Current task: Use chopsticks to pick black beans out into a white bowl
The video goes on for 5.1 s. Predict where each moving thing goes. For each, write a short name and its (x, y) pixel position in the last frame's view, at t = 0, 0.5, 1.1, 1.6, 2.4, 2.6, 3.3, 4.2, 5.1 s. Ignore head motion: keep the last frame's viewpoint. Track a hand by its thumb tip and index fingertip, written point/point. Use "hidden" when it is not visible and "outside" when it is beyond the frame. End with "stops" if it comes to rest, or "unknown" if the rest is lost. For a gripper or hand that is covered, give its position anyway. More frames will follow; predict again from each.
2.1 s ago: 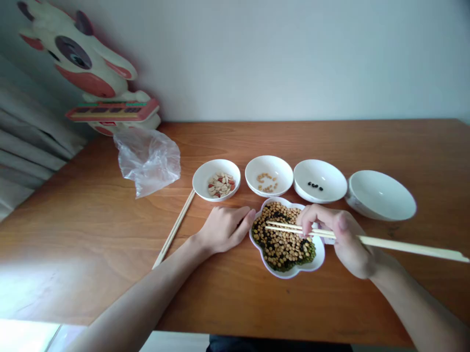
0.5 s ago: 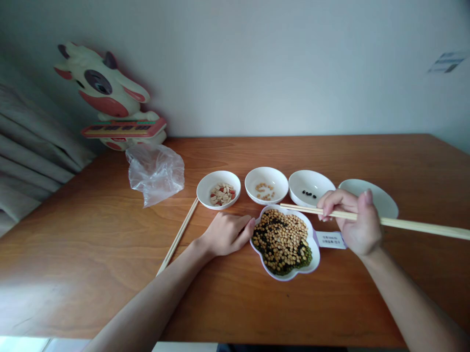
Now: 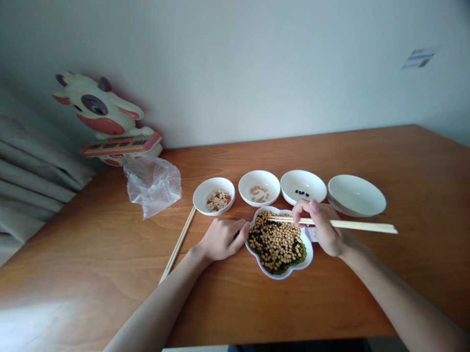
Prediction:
pair of light wooden chopsticks: (332, 224) (329, 231) (326, 232) (326, 226) (330, 224) (337, 220) (334, 223) (367, 216) (347, 208)
right hand: (312, 203)/(299, 227) (309, 215)/(299, 229) (297, 215)/(296, 230) (302, 209)/(295, 226) (307, 204)/(297, 226) (316, 201)/(304, 226) (308, 205)/(301, 227) (354, 194)/(329, 225) (341, 184)/(317, 217)

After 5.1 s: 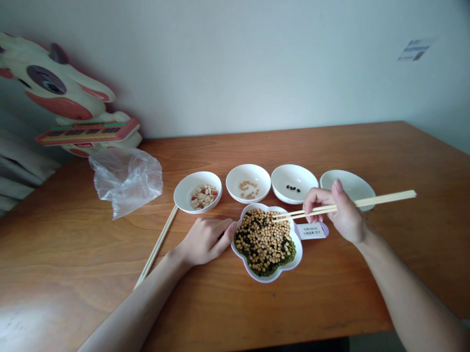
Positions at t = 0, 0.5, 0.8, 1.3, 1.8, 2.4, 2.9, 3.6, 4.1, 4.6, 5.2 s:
pair of light wooden chopsticks: (341, 206) (338, 208) (338, 207) (333, 188) (334, 209) (332, 211) (335, 210) (331, 212) stops
right hand: (336, 180)/(308, 216) (330, 184)/(307, 219) (329, 184)/(306, 218) (331, 157)/(295, 193) (320, 186)/(298, 219) (312, 193)/(298, 221) stops

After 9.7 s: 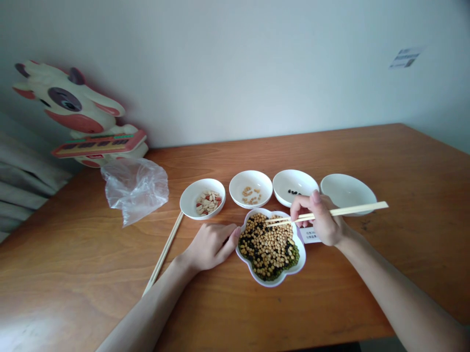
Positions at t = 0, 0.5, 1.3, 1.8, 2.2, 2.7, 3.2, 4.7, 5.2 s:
pair of light wooden chopsticks: (325, 214) (333, 210) (323, 216) (325, 217) (323, 216) (324, 215) (325, 202) (322, 218) (331, 207)
right hand: (314, 194)/(296, 224) (346, 183)/(300, 207) (315, 196)/(292, 225) (319, 196)/(293, 223) (320, 195)/(293, 224) (321, 193)/(293, 223) (321, 177)/(294, 198) (303, 201)/(293, 227) (335, 180)/(299, 202)

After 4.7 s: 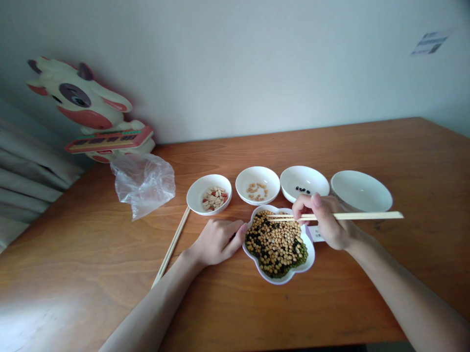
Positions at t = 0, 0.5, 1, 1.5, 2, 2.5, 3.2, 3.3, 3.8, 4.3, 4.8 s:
pair of light wooden chopsticks: (333, 216) (344, 204) (339, 216) (335, 217) (342, 196) (330, 217) stops
right hand: (313, 198)/(301, 225) (350, 176)/(309, 199) (323, 196)/(305, 225) (317, 196)/(302, 225) (355, 165)/(309, 193) (317, 196)/(298, 224) (310, 202)/(295, 224) (312, 199)/(296, 224) (308, 198)/(295, 224) (311, 197)/(296, 223) (311, 197)/(296, 223)

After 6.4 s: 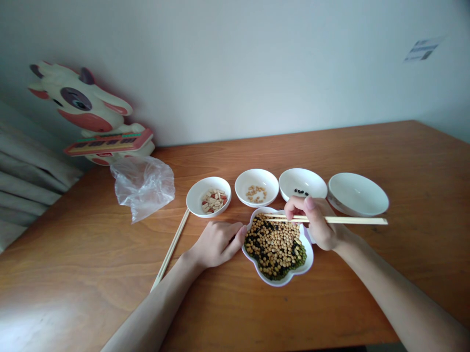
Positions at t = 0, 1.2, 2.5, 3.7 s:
pair of light wooden chopsticks: (324, 219) (325, 219) (329, 217) (346, 221)
right hand: (307, 200)/(295, 225) (309, 198)/(294, 227) (314, 196)/(296, 225) (333, 198)/(315, 238)

